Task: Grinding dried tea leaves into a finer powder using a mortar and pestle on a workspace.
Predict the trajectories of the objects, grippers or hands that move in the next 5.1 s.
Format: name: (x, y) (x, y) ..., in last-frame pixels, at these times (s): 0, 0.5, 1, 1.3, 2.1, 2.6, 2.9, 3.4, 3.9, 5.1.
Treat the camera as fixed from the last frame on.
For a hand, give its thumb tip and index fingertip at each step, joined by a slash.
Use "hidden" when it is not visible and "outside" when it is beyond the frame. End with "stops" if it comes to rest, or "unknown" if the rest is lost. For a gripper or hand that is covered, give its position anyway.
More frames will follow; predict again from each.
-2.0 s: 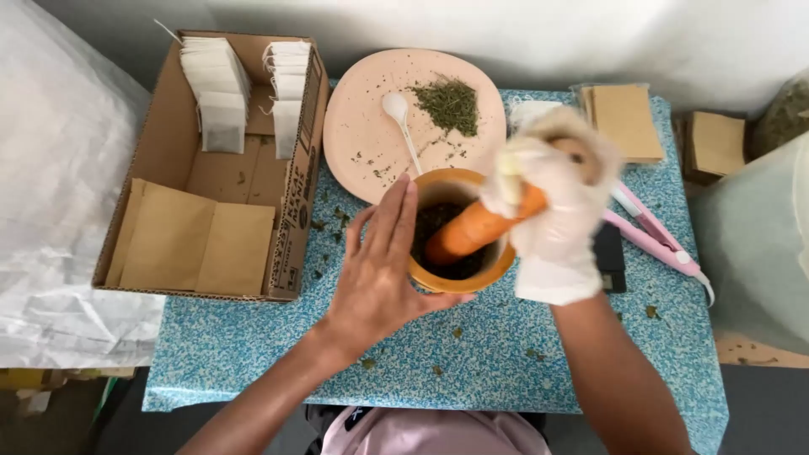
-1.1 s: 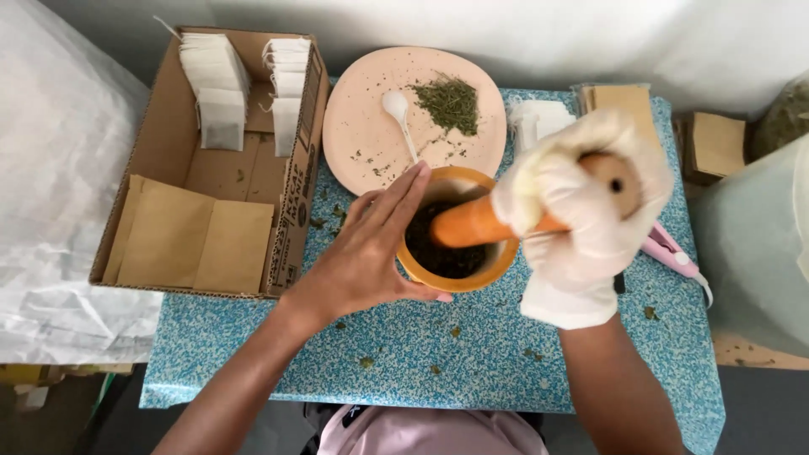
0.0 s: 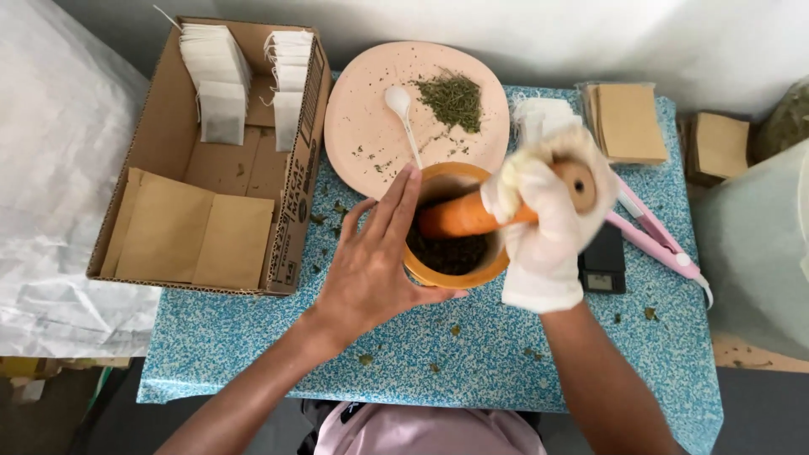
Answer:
orange wooden pestle: (501, 206) (475, 194) (522, 202) (481, 199) (493, 202) (496, 195) (478, 198) (479, 195) (520, 239) (494, 192)
orange wooden mortar: (455, 227) (448, 229) (454, 231) (448, 232) (449, 230) (444, 231) (438, 233) (444, 231) (448, 234) (439, 234)
left hand: (463, 298)/(415, 176) (442, 319)/(435, 165) (454, 311)/(432, 176) (458, 309)/(423, 178) (445, 316)/(437, 156) (456, 307)/(420, 176) (425, 313)/(432, 163) (454, 308)/(420, 174) (437, 317)/(428, 170) (413, 313)/(428, 163)
right hand: (524, 163)/(526, 177) (461, 148)/(474, 151) (559, 155)/(565, 153) (478, 141)/(487, 150) (514, 158)/(521, 170) (490, 144)/(511, 142) (468, 141)/(477, 149) (462, 140)/(470, 146) (541, 201)/(546, 211) (495, 130)/(504, 140)

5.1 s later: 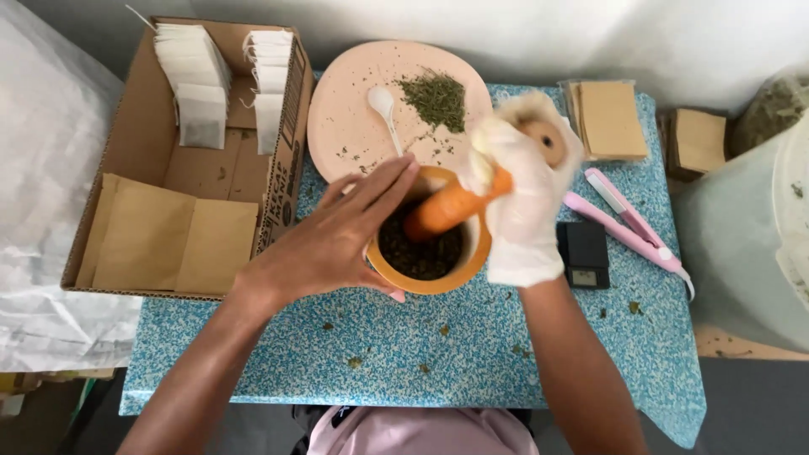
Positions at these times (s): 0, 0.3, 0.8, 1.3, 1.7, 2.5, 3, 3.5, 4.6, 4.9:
orange wooden pestle: (480, 190) (500, 198) (480, 193) (485, 191) (475, 197) (479, 202) (479, 196) (486, 197) (486, 202) (506, 212)
left hand: (403, 312)/(414, 162) (422, 310)/(408, 176) (407, 322)/(416, 161) (444, 307)/(412, 183) (414, 313)/(419, 176) (425, 312)/(417, 171) (424, 314)/(430, 162) (449, 312)/(407, 183) (425, 315)/(421, 170) (446, 311)/(414, 181)
right hand: (480, 128)/(489, 137) (514, 152)/(525, 152) (478, 139)/(491, 153) (462, 156)/(491, 144) (453, 163)/(462, 169) (457, 172)/(465, 180) (451, 154)/(463, 162) (458, 153)/(470, 148) (462, 164)/(476, 172) (481, 171)/(493, 174)

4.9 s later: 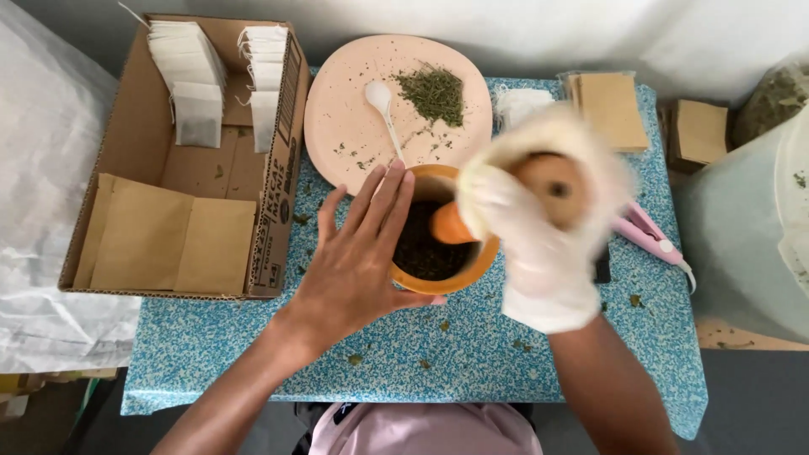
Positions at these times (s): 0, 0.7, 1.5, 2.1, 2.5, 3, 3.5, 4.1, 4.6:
orange wooden pestle: (498, 207) (503, 198) (471, 187) (503, 196) (473, 221) (466, 190) (463, 196) (446, 186) (447, 217)
left hand: (443, 307)/(409, 177) (437, 306)/(405, 179) (439, 308)/(409, 171) (437, 305)/(403, 168) (438, 302)/(406, 169) (438, 305)/(404, 167) stops
right hand: (472, 166)/(484, 169) (485, 153)/(500, 160) (435, 167)/(439, 151) (488, 148)/(500, 152) (465, 201)/(470, 204) (462, 149)/(454, 149) (473, 130)/(481, 137) (424, 146)/(424, 146) (400, 199)/(411, 216)

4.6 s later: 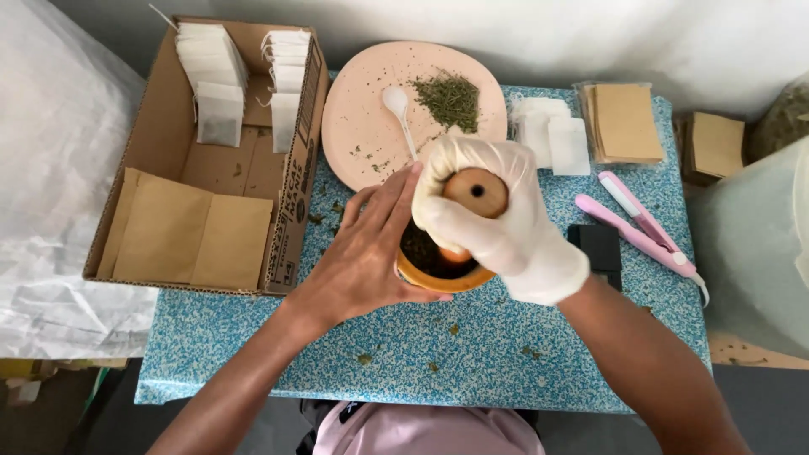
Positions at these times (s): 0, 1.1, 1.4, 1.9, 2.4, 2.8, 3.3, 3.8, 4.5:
orange wooden pestle: (466, 220) (485, 221) (478, 189) (500, 214) (478, 192) (501, 203) (493, 195) (490, 186) (480, 188)
right hand: (421, 201)/(431, 218) (459, 182)/(466, 187) (477, 129)/(485, 142) (483, 172)/(483, 186) (476, 127)/(488, 138) (494, 161)/(496, 175) (491, 137)/(503, 146) (515, 123)/(518, 138) (487, 141)/(483, 141)

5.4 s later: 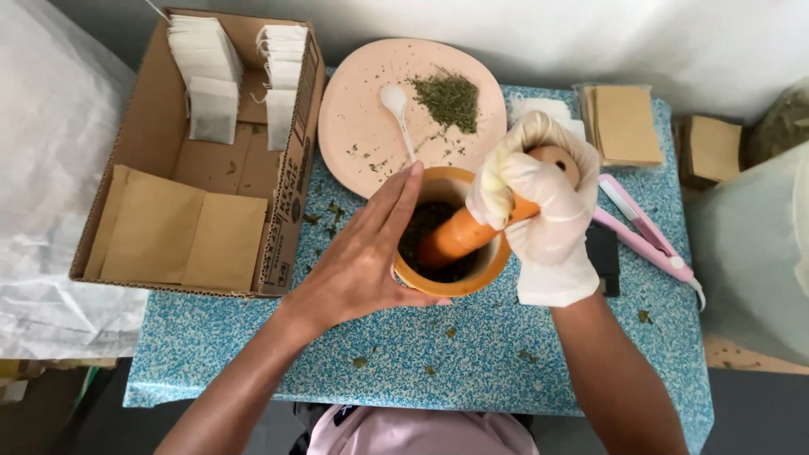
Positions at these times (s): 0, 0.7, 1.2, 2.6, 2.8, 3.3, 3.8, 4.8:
orange wooden pestle: (493, 212) (522, 204) (526, 208) (483, 209) (506, 211) (485, 221) (478, 217) (546, 213)
right hand: (506, 157)/(513, 173) (544, 145)/(539, 146) (543, 152)/(548, 158) (481, 158)/(495, 162) (518, 153)/(530, 154) (490, 172)/(499, 180) (466, 179)/(473, 183) (571, 180)/(552, 169)

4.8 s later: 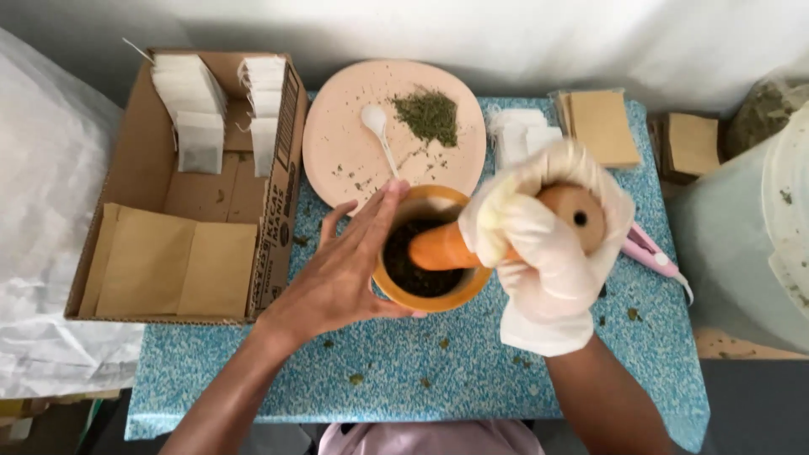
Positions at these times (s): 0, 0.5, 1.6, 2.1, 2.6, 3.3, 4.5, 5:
orange wooden pestle: (498, 236) (453, 238) (453, 230) (431, 234) (442, 224) (426, 219) (477, 221) (473, 241)
left hand: (423, 325)/(397, 187) (440, 318)/(378, 203) (418, 326)/(397, 183) (415, 327)/(400, 185) (417, 331)/(405, 187) (416, 323)/(407, 197) (416, 326)/(398, 181) (418, 331)/(400, 181)
right hand: (517, 205)/(500, 195) (428, 203)/(440, 204) (450, 190)/(455, 192) (405, 212)/(418, 211) (422, 189)/(426, 194) (384, 186)/(401, 189) (467, 177)/(467, 183) (444, 209)/(454, 212)

